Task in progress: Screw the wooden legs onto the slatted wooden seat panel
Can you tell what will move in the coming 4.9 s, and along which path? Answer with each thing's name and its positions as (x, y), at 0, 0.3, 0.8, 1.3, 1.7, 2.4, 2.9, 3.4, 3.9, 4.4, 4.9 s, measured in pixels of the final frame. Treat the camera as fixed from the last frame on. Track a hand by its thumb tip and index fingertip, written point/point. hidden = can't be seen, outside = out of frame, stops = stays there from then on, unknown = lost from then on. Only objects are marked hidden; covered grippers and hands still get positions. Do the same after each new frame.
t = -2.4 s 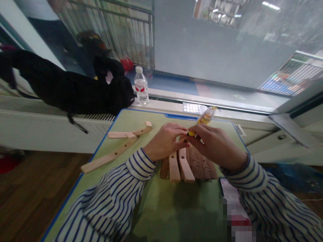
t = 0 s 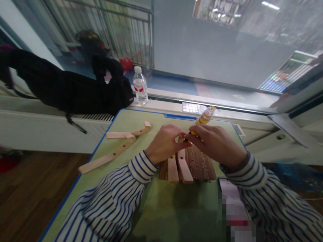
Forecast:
left hand: (192, 146)/(189, 138) (192, 144)/(188, 139) (188, 141)/(188, 142) (190, 142)/(186, 139) (188, 143)/(188, 139) (190, 144)/(187, 139) (190, 143)/(187, 139) (188, 140)/(189, 141) (188, 143)/(188, 139) stops
right hand: (189, 136)/(192, 137) (193, 139)/(185, 128) (190, 137)/(190, 133) (189, 138)/(188, 130) (190, 138)/(186, 133) (187, 138)/(188, 133) (194, 139)/(183, 135) (190, 137)/(187, 132) (193, 143)/(184, 129) (194, 138)/(189, 135) (190, 138)/(191, 134)

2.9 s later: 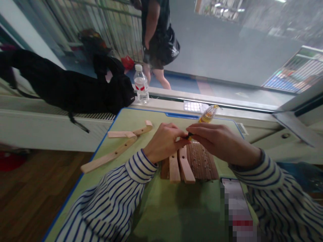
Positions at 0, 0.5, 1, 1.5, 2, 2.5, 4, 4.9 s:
yellow and black screwdriver: (190, 136) (193, 133) (193, 135) (193, 134) (193, 133) (190, 135) (187, 136) (183, 137)
left hand: (191, 143)/(189, 138) (189, 140)/(191, 141) (190, 142)/(190, 139) (189, 142)/(187, 142) (189, 143)/(190, 138) (187, 142)/(189, 138) (180, 149)/(187, 131) (180, 151)/(184, 132)
right hand: (196, 138)/(185, 134) (191, 136)/(189, 131) (194, 143)/(186, 129) (196, 138)/(191, 134) (191, 138)/(192, 133) (195, 139)/(188, 136) (185, 135)/(190, 136) (183, 141)/(185, 140)

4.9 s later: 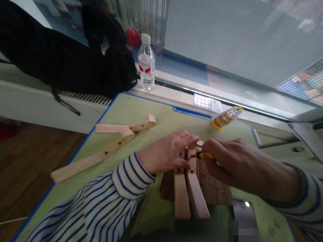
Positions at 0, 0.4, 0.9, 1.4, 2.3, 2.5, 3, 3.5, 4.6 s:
yellow and black screwdriver: (205, 155) (208, 152) (211, 153) (217, 154) (209, 149) (210, 148) (211, 148) (217, 152) (215, 150)
left hand: (194, 170)/(203, 142) (193, 168)/(203, 140) (200, 165)/(205, 140) (210, 160)/(208, 154) (206, 156)/(204, 153) (207, 156)/(207, 154) (208, 160)/(207, 151) (211, 159)/(206, 155) (209, 158)/(203, 152)
right hand: (206, 163)/(208, 162) (208, 156)/(208, 155) (208, 158)/(214, 158) (215, 162)/(217, 156) (210, 157)/(212, 156) (211, 155)/(214, 155) (211, 154)/(213, 154) (222, 161)/(222, 157) (213, 159)/(213, 152)

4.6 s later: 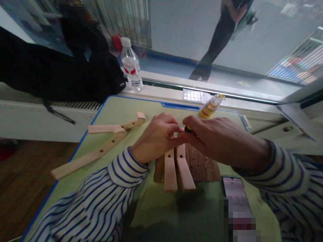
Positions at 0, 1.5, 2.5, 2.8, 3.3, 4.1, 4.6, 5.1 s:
left hand: (187, 139)/(183, 135) (190, 140)/(186, 135) (188, 138)/(188, 135) (187, 138)/(188, 136) (186, 139)/(187, 133) (179, 136)/(186, 133) (182, 140)/(187, 133) (185, 138)/(188, 137)
right hand: (185, 136)/(189, 132) (191, 135)/(194, 135) (197, 133)/(195, 136) (192, 135)/(192, 135) (187, 134)/(192, 134) (194, 134)/(197, 134) (185, 132)/(196, 132) (197, 136)/(194, 132)

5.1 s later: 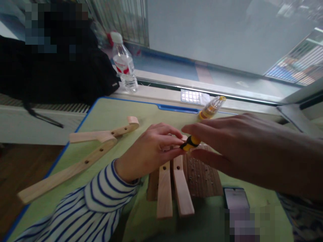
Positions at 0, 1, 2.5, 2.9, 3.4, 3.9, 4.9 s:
yellow and black screwdriver: (191, 143) hidden hidden hidden hidden (179, 147) hidden
left hand: (184, 151)/(187, 149) (184, 152)/(186, 146) (187, 154)/(187, 149) (184, 154)/(183, 152) (185, 153)/(178, 154) (183, 153)/(185, 151) (182, 153)/(182, 152)
right hand: (198, 151)/(194, 145) (185, 152)/(180, 145) (186, 155)/(183, 146) (183, 149)/(181, 141) (181, 144)/(181, 138) (180, 148)/(184, 143) (177, 152)/(178, 143)

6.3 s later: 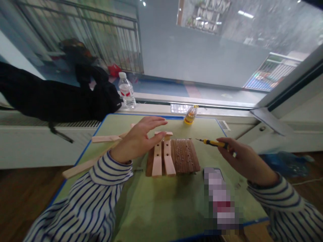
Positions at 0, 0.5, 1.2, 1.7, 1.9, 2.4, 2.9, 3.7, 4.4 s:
yellow and black screwdriver: (215, 143) (210, 155) (204, 153) (205, 158) stops
small metal screw: (138, 170) (138, 170) (138, 170) (138, 170) (138, 170) (138, 170) (138, 170) (138, 170) (142, 204)
left hand: (165, 133)/(168, 123) (150, 154)/(150, 140) (142, 172)/(141, 160) (111, 179)/(113, 171) (109, 182)/(111, 177) (124, 183)/(129, 180) (123, 180)/(127, 177) (126, 185)/(129, 187) (126, 179)/(128, 179)
right hand: (221, 150)/(217, 142) (215, 160)/(210, 155) (210, 161)/(210, 161) (215, 173)/(213, 163) (205, 198)/(202, 187) (137, 213)/(136, 205) (141, 203)/(134, 197) (144, 198)/(138, 191) (146, 213)/(139, 211)

